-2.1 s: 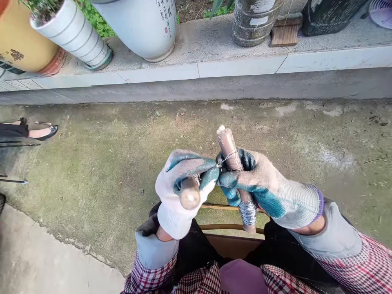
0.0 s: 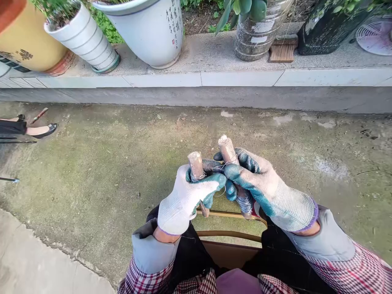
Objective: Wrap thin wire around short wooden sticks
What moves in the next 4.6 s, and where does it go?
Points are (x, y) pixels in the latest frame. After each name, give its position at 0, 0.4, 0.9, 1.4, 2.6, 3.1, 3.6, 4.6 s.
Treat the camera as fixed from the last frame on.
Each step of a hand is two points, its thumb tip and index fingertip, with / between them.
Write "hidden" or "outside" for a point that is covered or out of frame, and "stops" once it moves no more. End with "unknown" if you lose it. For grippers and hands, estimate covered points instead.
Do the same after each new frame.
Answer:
wooden stick with thick wire coil: (236, 176) (234, 178) (239, 183) (272, 266) hidden hidden hidden outside
wooden stick with a few wire turns: (199, 181) (193, 176) (191, 176) (190, 231) hidden hidden hidden outside
thin wire strand: (219, 169) (217, 169) (220, 173) (241, 233) hidden hidden hidden outside
left hand: (222, 181)/(218, 178) (214, 176)/(211, 170) (219, 178)/(214, 173) (230, 242)/(225, 226) unknown
right hand: (225, 166)/(221, 166) (223, 172)/(225, 174) (231, 161)/(227, 173) (283, 224)/(243, 215) unknown

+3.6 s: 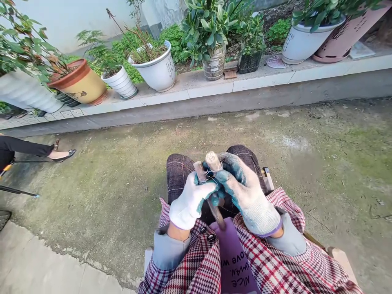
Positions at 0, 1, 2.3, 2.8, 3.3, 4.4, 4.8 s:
wooden stick with thick wire coil: (217, 168) (210, 161) (208, 171) (211, 190) (208, 177) (204, 184) (202, 184)
wooden stick with a few wire turns: hidden (205, 176) (200, 176) (200, 177) (179, 185) (164, 182) (164, 174)
thin wire strand: (206, 173) (217, 167) (217, 165) (212, 177) (197, 172) (183, 177) (182, 179)
right hand: (218, 172)/(211, 159) (216, 171)/(219, 169) (223, 159)/(219, 158) (211, 168)/(209, 171) (205, 168)/(207, 171) (195, 183)/(192, 180) (196, 188)/(193, 188)

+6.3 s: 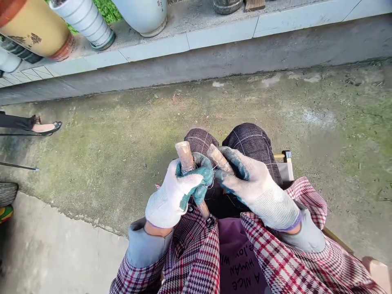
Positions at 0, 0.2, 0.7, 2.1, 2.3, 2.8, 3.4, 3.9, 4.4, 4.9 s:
wooden stick with thick wire coil: (222, 163) (221, 159) (225, 164) (239, 172) (242, 170) (237, 176) (228, 166) (230, 164) (237, 167) (228, 168)
wooden stick with a few wire turns: (193, 179) (188, 166) (188, 176) (182, 183) (174, 184) (188, 167) (196, 172) (202, 177) (186, 176) (192, 164)
thin wire strand: (213, 173) (217, 165) (211, 164) (222, 158) (213, 158) (220, 167) (232, 172) (228, 173) (225, 167) (216, 156)
left hand: (207, 172)/(202, 169) (213, 172)/(207, 168) (202, 170)/(201, 165) (201, 175)/(200, 163) (191, 174)/(190, 163) (213, 167)/(207, 157) (223, 171)/(218, 161) (216, 171)/(221, 159) (211, 187)/(214, 178) (213, 171)/(212, 162)
right hand: (218, 174)/(213, 154) (220, 169)/(215, 149) (219, 172)/(215, 162) (230, 152)/(229, 153) (234, 150)/(234, 154) (229, 161)/(222, 156) (222, 172)/(216, 149) (228, 173)/(219, 150) (232, 170)/(228, 133) (217, 159)/(214, 130)

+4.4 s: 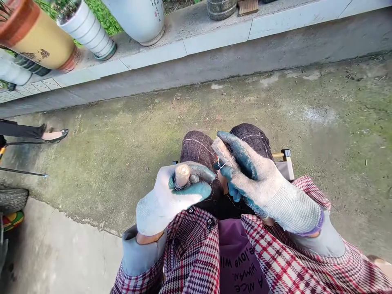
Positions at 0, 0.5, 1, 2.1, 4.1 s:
wooden stick with thick wire coil: (232, 167) (222, 166) (206, 142) (221, 145) (221, 145)
wooden stick with a few wire turns: (182, 177) (188, 165) (176, 150) (204, 132) (207, 136)
thin wire strand: (219, 167) (211, 157) (198, 145) (219, 130) (229, 128)
left hand: (206, 187)/(209, 178) (209, 171)/(208, 162) (193, 150)/(194, 150) (214, 133)/(216, 134) (215, 132)/(220, 132)
right hand: (226, 170)/(220, 134) (212, 159)/(209, 132) (205, 152)/(204, 135) (227, 128)/(222, 128) unknown

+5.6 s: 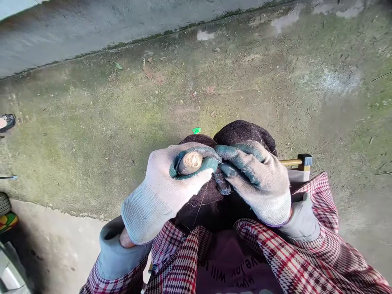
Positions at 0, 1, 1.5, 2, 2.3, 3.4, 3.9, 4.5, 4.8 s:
wooden stick with a few wire turns: (189, 163) (174, 185) (192, 207) (189, 204) (185, 202) (190, 190) (199, 202) (194, 202) (192, 208)
thin wire strand: (220, 162) (214, 164) (216, 166) (217, 168) (217, 168) (214, 164) (216, 172) (218, 176) (220, 176)
left hand: (212, 163)/(214, 158) (200, 176)/(206, 174) (204, 185)/(209, 177) (207, 184)/(213, 180) (206, 181)/(211, 177) (205, 177)/(210, 171) (211, 180)/(213, 176) (210, 183)/(215, 181) (209, 186)/(214, 181)
right hand: (223, 167)/(214, 153) (218, 172)/(212, 166) (219, 170)/(215, 167) (220, 169)/(216, 167) (220, 169)/(217, 168) (219, 170)/(218, 169) (223, 176)/(217, 174) (226, 181)/(223, 182) (227, 176)/(224, 176)

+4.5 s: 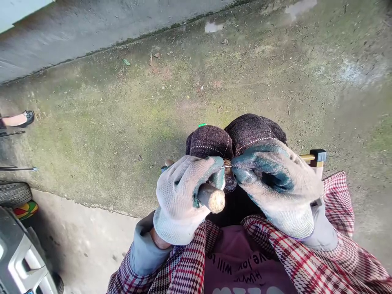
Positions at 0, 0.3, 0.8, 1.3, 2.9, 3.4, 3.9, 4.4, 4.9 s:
wooden stick with a few wire turns: (202, 191) (200, 197) (190, 189) (195, 190) hidden (198, 203) (201, 204) (205, 200) (208, 201)
thin wire strand: (227, 166) (229, 166) (228, 164) (227, 163) (209, 164) (226, 175) (227, 177) (225, 178) (235, 180)
left hand: (218, 173)/(223, 170) (217, 177)/(223, 171) (216, 191)/(223, 180) (219, 176)/(226, 168) unknown
right hand: (235, 171)/(232, 172) (237, 165)/(234, 165) (236, 163)/(235, 167) (235, 166)/(232, 168) (229, 166)/(228, 168) (235, 170)/(238, 172) (237, 178)/(236, 181) (235, 189)/(231, 190) (237, 184)/(239, 162)

